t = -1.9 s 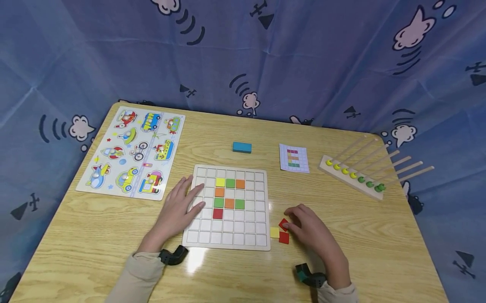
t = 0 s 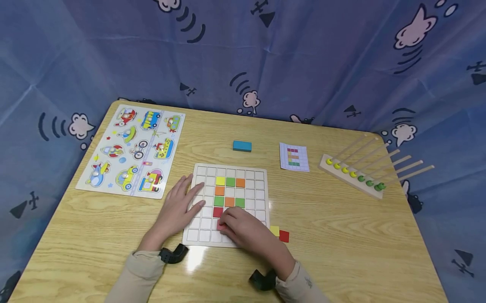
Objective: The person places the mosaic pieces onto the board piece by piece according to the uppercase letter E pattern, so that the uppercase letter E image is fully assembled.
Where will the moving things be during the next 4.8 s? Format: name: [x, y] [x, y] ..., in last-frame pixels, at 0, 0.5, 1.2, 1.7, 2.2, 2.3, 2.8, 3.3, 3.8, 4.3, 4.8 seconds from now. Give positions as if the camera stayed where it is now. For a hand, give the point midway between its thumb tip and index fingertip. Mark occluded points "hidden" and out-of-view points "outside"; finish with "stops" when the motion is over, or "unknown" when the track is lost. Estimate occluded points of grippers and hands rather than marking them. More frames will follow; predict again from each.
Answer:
yellow square mosaic tile: [275, 231] [275, 231] [275, 230] [275, 230] [275, 227] [275, 225] [257, 223] [229, 224] stops
right hand: [227, 227] [223, 226] [262, 219] [281, 230] [283, 227] [283, 226] [265, 224] [238, 226] [237, 225] [284, 226] [291, 233]

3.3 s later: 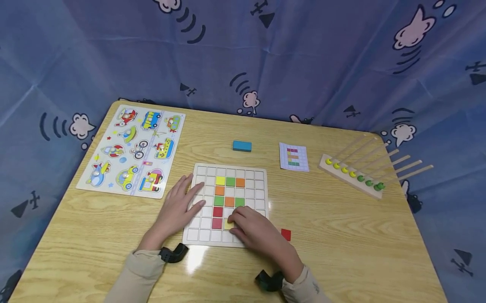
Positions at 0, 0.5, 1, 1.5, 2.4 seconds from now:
red square mosaic tile: [286, 235] [286, 235] [286, 234] [286, 233] [246, 227]
right hand: [238, 226] [237, 225] [284, 226] [291, 232] [254, 230]

